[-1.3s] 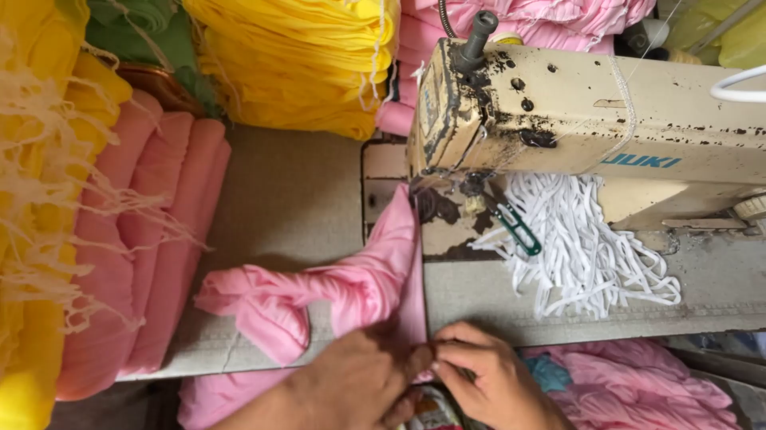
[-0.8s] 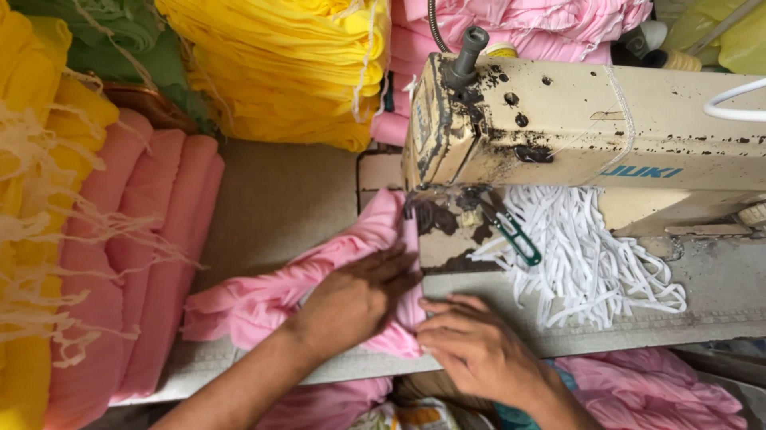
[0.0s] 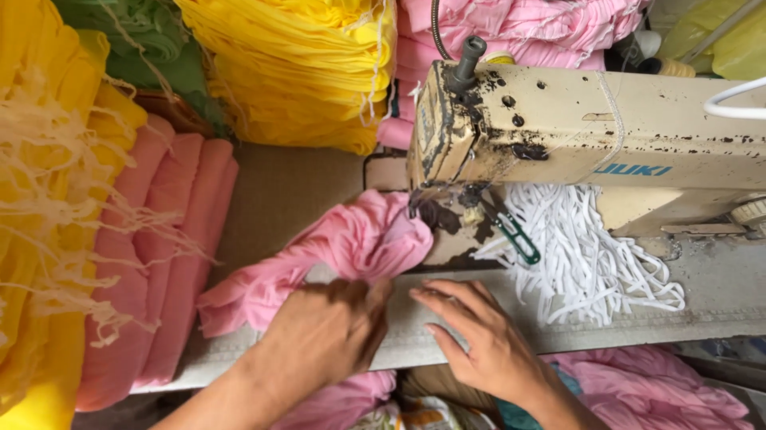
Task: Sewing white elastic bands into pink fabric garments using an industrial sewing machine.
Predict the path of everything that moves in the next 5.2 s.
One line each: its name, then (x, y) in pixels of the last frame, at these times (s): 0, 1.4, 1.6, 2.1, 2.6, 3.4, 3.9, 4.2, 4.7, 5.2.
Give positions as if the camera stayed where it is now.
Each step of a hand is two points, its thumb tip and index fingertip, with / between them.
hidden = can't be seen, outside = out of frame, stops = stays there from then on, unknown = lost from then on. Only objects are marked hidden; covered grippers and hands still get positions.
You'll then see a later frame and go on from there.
pink fabric garment: (335, 245) (359, 276) (346, 268) (346, 268) (336, 248) (320, 206) stops
pink fabric garment: (347, 398) (347, 398) (347, 398) (347, 398) (347, 398) (347, 398) outside outside hidden (407, 332)
left hand: (379, 314)/(383, 290) (396, 299)/(427, 265) (387, 275)/(424, 244) (391, 292)/(422, 266) (377, 273)/(421, 254) (347, 423)/(362, 410) (362, 385)/(361, 375) outside outside (389, 237)/(393, 224)
right hand: (432, 324)/(414, 291) (448, 398)/(452, 409) (433, 380)/(431, 384) (428, 383)/(427, 389) (417, 341)/(418, 341) outside (370, 397)/(371, 373) (397, 375)/(401, 347) outside (429, 221)/(440, 221)

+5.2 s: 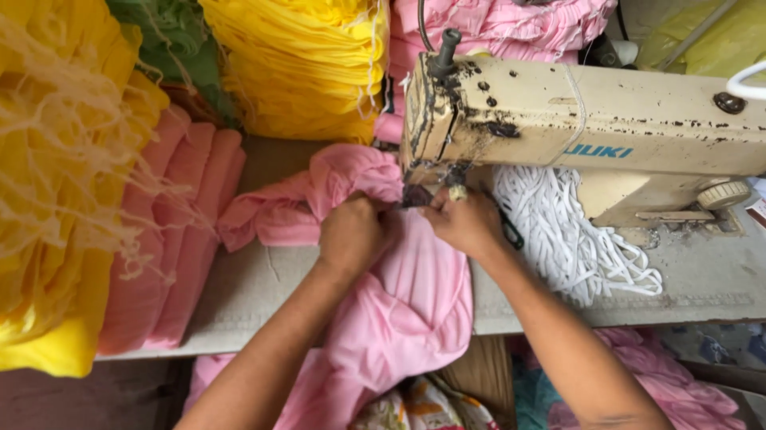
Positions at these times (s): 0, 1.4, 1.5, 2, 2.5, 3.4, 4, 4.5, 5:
white elastic band: hidden (538, 226) (480, 263) (361, 316) (363, 262) (391, 277) (395, 247) (404, 253) (397, 229)
left hand: (386, 221)/(390, 211) (381, 360)/(396, 335) (389, 334)/(420, 292) (297, 329)/(308, 321) (228, 274)/(235, 266) (391, 298)/(402, 277) (404, 217)/(401, 215) (401, 229)/(397, 215) (384, 227)/(400, 221)
right hand: (424, 210)/(435, 211) (547, 215)/(553, 224) (497, 252)/(498, 255) (485, 295)/(476, 289) (513, 273)/(510, 258) (393, 302)/(398, 289) (418, 228)/(415, 221) (415, 240)/(415, 222) (435, 231)/(415, 233)

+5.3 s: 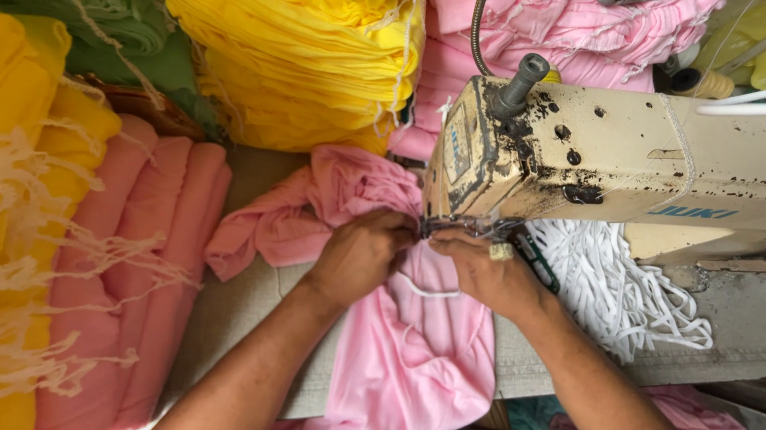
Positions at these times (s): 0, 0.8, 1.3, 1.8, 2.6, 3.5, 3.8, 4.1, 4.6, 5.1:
pink fabric garment: (413, 334) (421, 337) (413, 334) (366, 325) (366, 329) (373, 296) (380, 326) (355, 311) (350, 313) (322, 327)
white elastic band: (425, 293) hidden hidden (413, 279) (413, 279) hidden hidden hidden hidden (413, 302)
green thread snips: (537, 263) (537, 263) (535, 261) (502, 247) (476, 240) (526, 248) stops
left hand: (406, 254)/(417, 244) (467, 276)/(436, 218) (448, 271)/(444, 226) (413, 260)/(424, 251) (369, 265)/(394, 240) (423, 351)/(409, 339) (366, 367)/(352, 339) (435, 376)/(428, 362) (330, 347)/(391, 300) outside/(419, 410)
right hand: (455, 259)/(431, 254) (709, 271)/(701, 260) (517, 257)/(526, 234) (485, 252)/(497, 231) (478, 253)/(486, 241) (423, 337)/(410, 289) (419, 327)/(421, 299) (430, 321)/(419, 306) outside/(396, 420) (460, 397)/(458, 413)

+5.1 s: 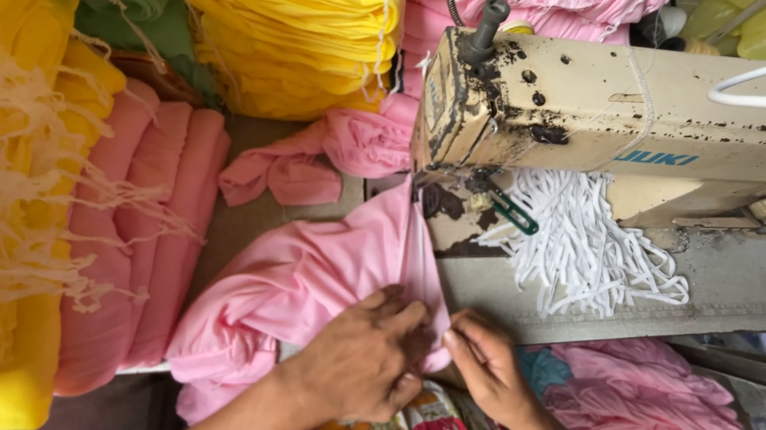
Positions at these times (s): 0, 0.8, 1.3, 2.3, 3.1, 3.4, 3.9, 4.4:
pink fabric garment: (323, 281) (310, 284) (309, 256) (310, 257) (333, 275) (317, 264) (307, 231) (325, 226)
white elastic band: (405, 245) (388, 215) (399, 272) hidden hidden hidden hidden hidden
left hand: (419, 385)/(411, 348) (390, 288)/(405, 261) (393, 239)/(419, 225) (443, 256)/(422, 237) (422, 394)/(416, 355) (398, 289)/(431, 264) (397, 219)/(407, 206) (384, 300)/(414, 289)
right hand: (448, 335)/(447, 350) (417, 353)/(408, 347) (429, 296)/(416, 290) (403, 359)/(411, 355) (437, 349)/(424, 340) (422, 346)/(411, 345) (422, 259)/(408, 258) (411, 289)/(414, 268)

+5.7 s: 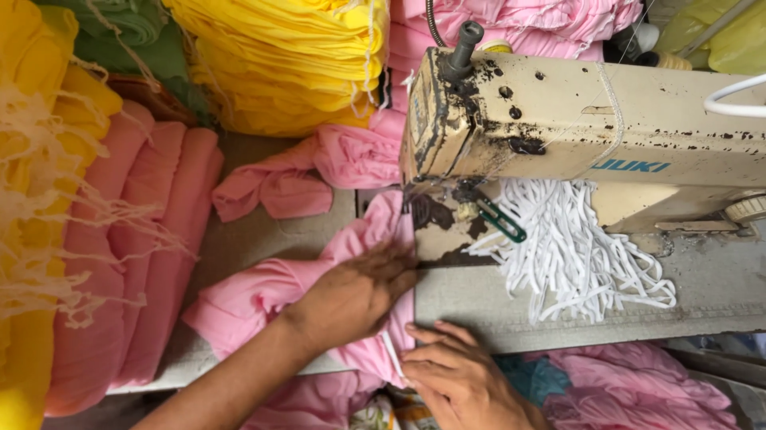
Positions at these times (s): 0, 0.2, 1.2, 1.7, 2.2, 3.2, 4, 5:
pink fabric garment: (311, 284) (312, 282) (316, 271) (333, 295) (324, 271) (331, 277) (341, 283) (334, 236)
white elastic band: (391, 352) (398, 348) (409, 255) (412, 271) hidden hidden hidden hidden
left hand: (390, 296)/(424, 268) (386, 299)/(412, 266) (415, 328)/(406, 308) (414, 397)/(440, 360) (398, 311)/(425, 274) (439, 362)/(384, 372) (387, 289)/(426, 251) (401, 266)/(421, 246)
right hand: (410, 375)/(401, 368) (415, 363)/(406, 358) (416, 358)/(417, 347) (437, 364)/(414, 344) (426, 365)/(418, 362) (422, 379)/(437, 391) (441, 383)/(436, 390) (413, 315)/(410, 313)

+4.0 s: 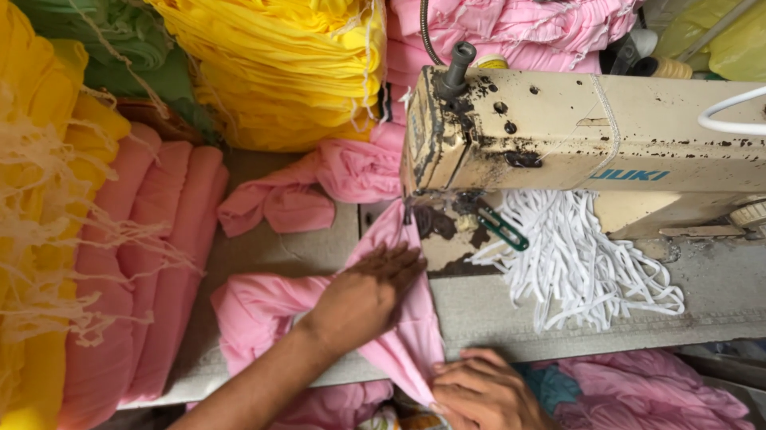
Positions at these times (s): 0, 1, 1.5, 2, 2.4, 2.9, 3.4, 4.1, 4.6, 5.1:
pink fabric garment: (341, 293) (333, 247) (310, 220) (324, 212) stops
pink fabric garment: (329, 406) (329, 406) (329, 406) outside outside outside outside outside outside (404, 331)
left hand: (387, 297)/(425, 259) (400, 274)/(419, 253) (363, 233)/(362, 225) outside/(342, 422) outside outside outside outside outside (386, 241)/(383, 220)
right hand: (442, 392)/(437, 399) (412, 323)/(409, 321) (367, 314)/(365, 252) (362, 403)/(366, 405) (374, 424)/(374, 411) outside/(329, 417) outside outside/(405, 422) outside (431, 213)/(442, 211)

